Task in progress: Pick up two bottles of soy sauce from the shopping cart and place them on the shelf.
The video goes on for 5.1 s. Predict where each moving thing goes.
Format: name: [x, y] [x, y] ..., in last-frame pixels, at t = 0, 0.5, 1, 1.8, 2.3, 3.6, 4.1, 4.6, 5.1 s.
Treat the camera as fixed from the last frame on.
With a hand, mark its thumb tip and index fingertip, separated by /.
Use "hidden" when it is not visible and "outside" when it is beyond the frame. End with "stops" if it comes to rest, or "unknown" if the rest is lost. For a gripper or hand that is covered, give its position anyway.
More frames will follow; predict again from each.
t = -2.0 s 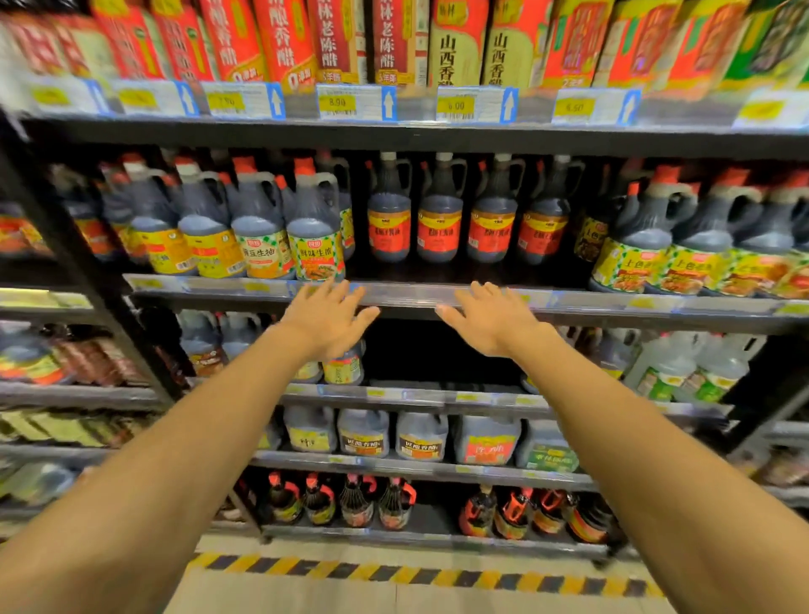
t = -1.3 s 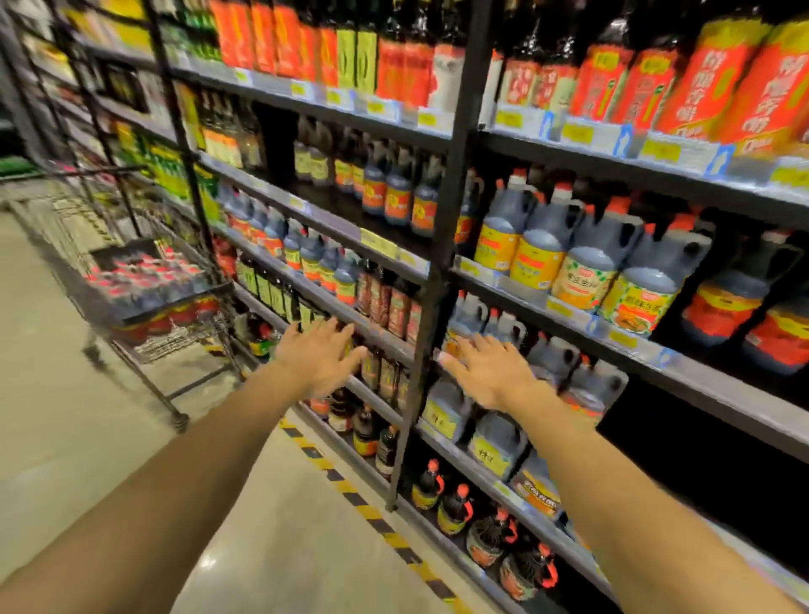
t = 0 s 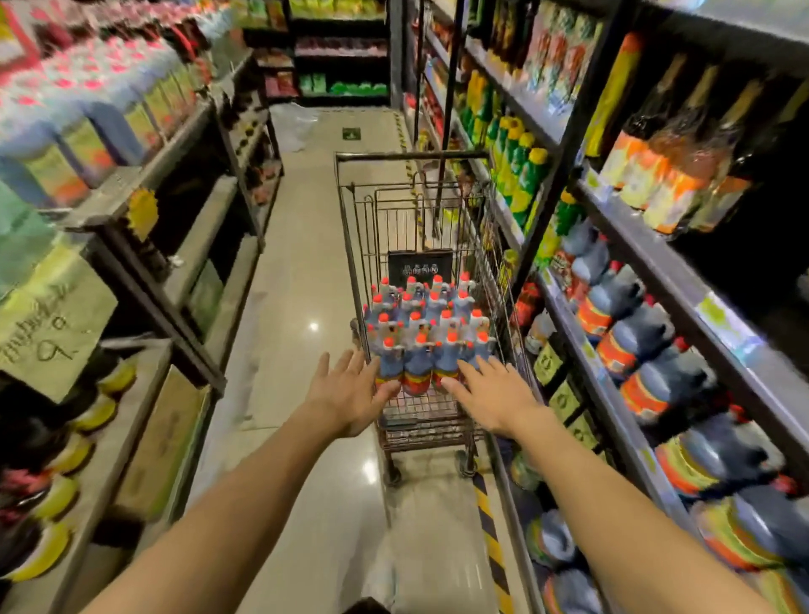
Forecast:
dark soy sauce bottle with red label: [389, 365] [389, 365] [393, 365] [398, 366] [422, 393] [430, 371] [441, 243] [484, 157] [707, 244]
dark soy sauce bottle with red label: [418, 366] [418, 366] [418, 366] [417, 367] [449, 388] [468, 369] [486, 247] [558, 175] outside
left hand: [394, 377]/[378, 353] [399, 323]/[390, 304] [400, 339]/[392, 319] [395, 353]/[395, 352] [421, 382]/[423, 376] [445, 376]/[430, 358] [454, 241]/[445, 228] [493, 132]/[500, 138] [739, 203]/[780, 219]
right hand: [444, 378]/[459, 358] [430, 335]/[444, 319] [414, 341]/[422, 329] [424, 365]/[415, 358] [456, 378]/[445, 376] [461, 377]/[462, 363] [479, 234]/[483, 232] [551, 131]/[565, 142] outside

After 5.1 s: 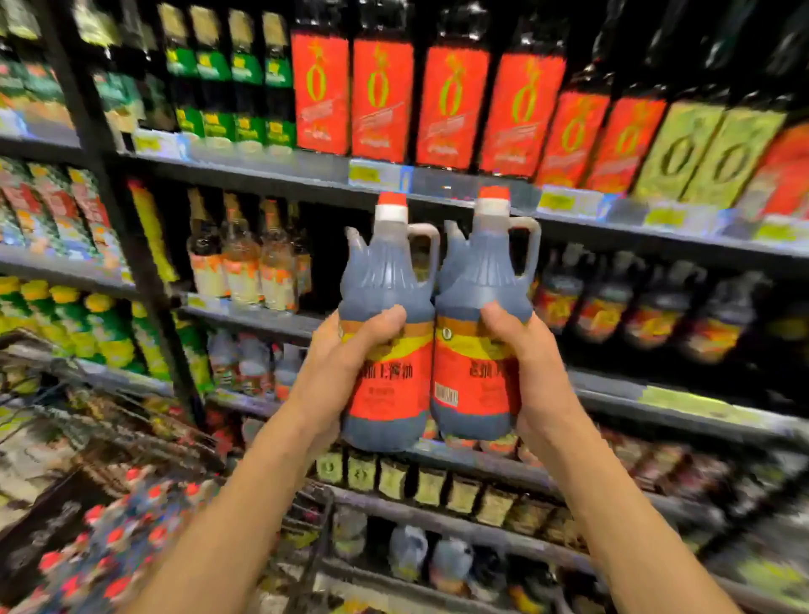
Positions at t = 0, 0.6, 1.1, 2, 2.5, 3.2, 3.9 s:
dark soy sauce bottle with red label: [386, 333] outside outside outside outside outside outside
dark soy sauce bottle with red label: [480, 324] outside hidden outside outside outside outside
left hand: [399, 314]/[399, 299] outside unknown
right hand: [480, 307]/[471, 289] outside unknown

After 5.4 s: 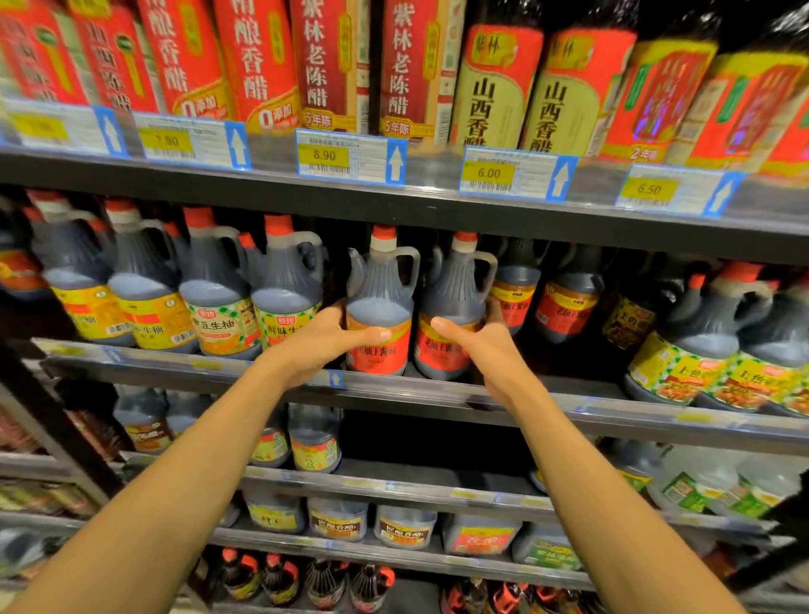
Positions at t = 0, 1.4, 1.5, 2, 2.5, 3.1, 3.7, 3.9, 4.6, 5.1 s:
left hand: [389, 339]/[384, 311] outside outside outside outside outside outside outside outside outside
right hand: [430, 324]/[465, 294] outside outside outside outside outside outside outside outside outside

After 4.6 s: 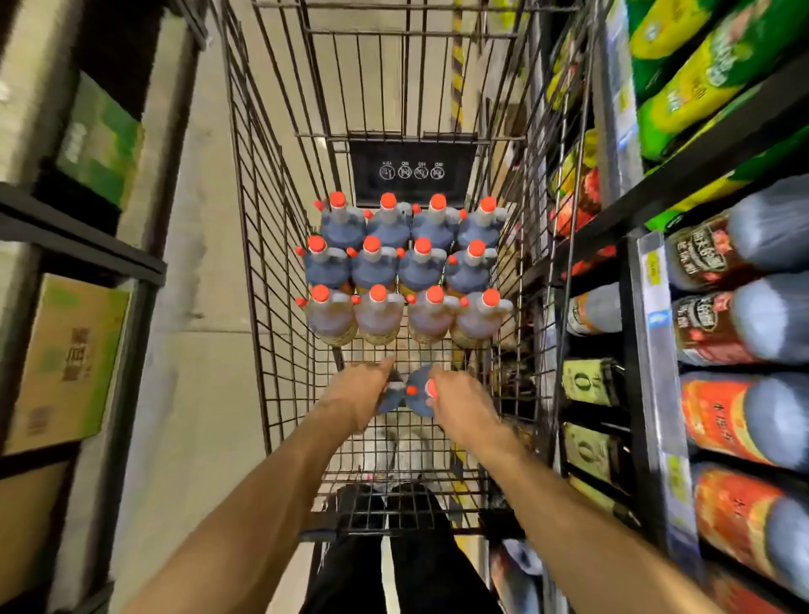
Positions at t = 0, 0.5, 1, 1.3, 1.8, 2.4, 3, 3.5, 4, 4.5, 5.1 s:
dark soy sauce bottle with red label and red spout: [383, 392] [373, 394] [375, 384] [376, 376] [374, 302] hidden hidden hidden hidden hidden hidden
dark soy sauce bottle with red label and red spout: [429, 392] [427, 394] [428, 391] [428, 378] [460, 303] hidden hidden hidden hidden hidden hidden
left hand: [375, 401]/[388, 368] [366, 437]/[354, 382] [394, 421]/[369, 369] [397, 406]/[369, 354] [400, 326]/[368, 271] unknown
right hand: [439, 397]/[435, 376] [425, 426]/[436, 378] [419, 425]/[428, 376] [413, 411]/[428, 366] [439, 332]/[461, 279] unknown

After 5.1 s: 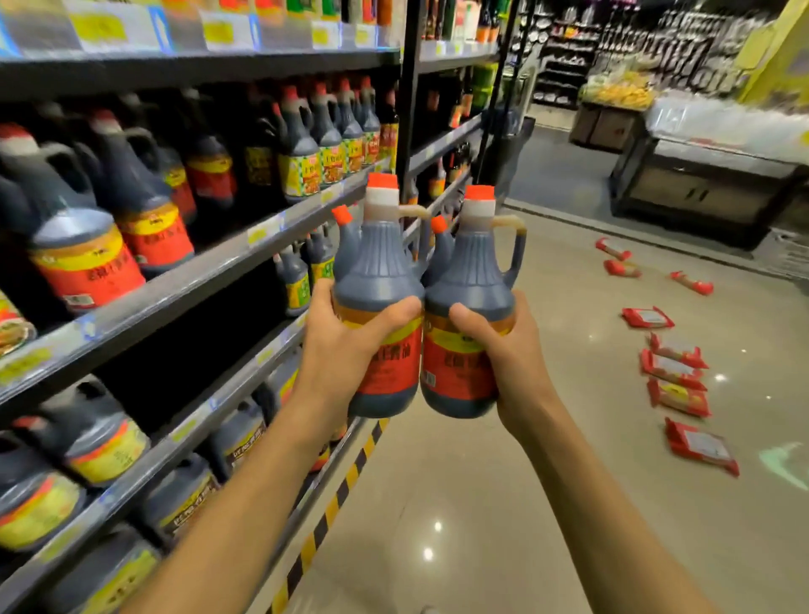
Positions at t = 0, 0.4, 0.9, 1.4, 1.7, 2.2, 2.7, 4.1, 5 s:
dark soy sauce bottle with red label and red spout: [378, 305] [352, 222] [259, 198] [255, 173] [239, 163] [214, 164] [208, 169] [197, 169] [205, 174]
dark soy sauce bottle with red label and red spout: [468, 311] [419, 216] [320, 179] [322, 160] [333, 148] [336, 150] [319, 154] [257, 149] [260, 156]
left hand: [414, 306]/[369, 281] [379, 214]/[330, 214] [278, 182]/[229, 189] [272, 161]/[224, 176] [241, 143]/[223, 154] [248, 159]/[137, 156] [235, 170]/[167, 171] [223, 173]/[166, 180] [230, 217]/[188, 210]
right hand: [452, 312]/[472, 290] [403, 224]/[400, 213] [309, 182]/[295, 180] [305, 162]/[281, 162] [316, 151]/[293, 151] [321, 149]/[292, 151] [302, 154]/[278, 159] [225, 163]/[251, 152] [261, 189]/[273, 184]

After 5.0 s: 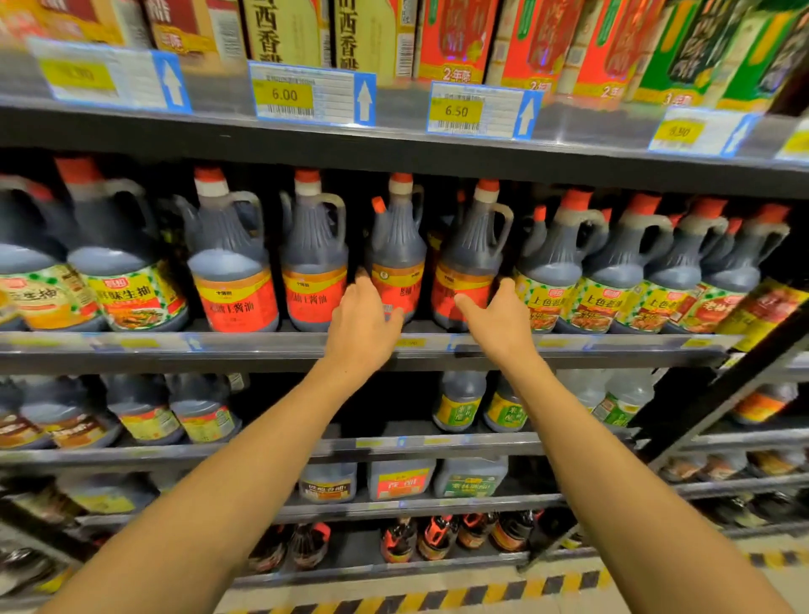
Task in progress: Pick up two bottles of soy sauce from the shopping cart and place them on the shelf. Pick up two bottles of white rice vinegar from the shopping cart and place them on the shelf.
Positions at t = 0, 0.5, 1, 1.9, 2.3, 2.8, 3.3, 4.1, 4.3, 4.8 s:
dark soy sauce bottle with red label and red spout: [469, 262] [473, 278] [473, 278] hidden hidden hidden hidden hidden hidden hidden
left hand: [396, 308]/[366, 281] [368, 438]/[345, 365] outside unknown
right hand: [459, 294]/[486, 293] [426, 420]/[447, 358] [72, 585]/[124, 460] unknown

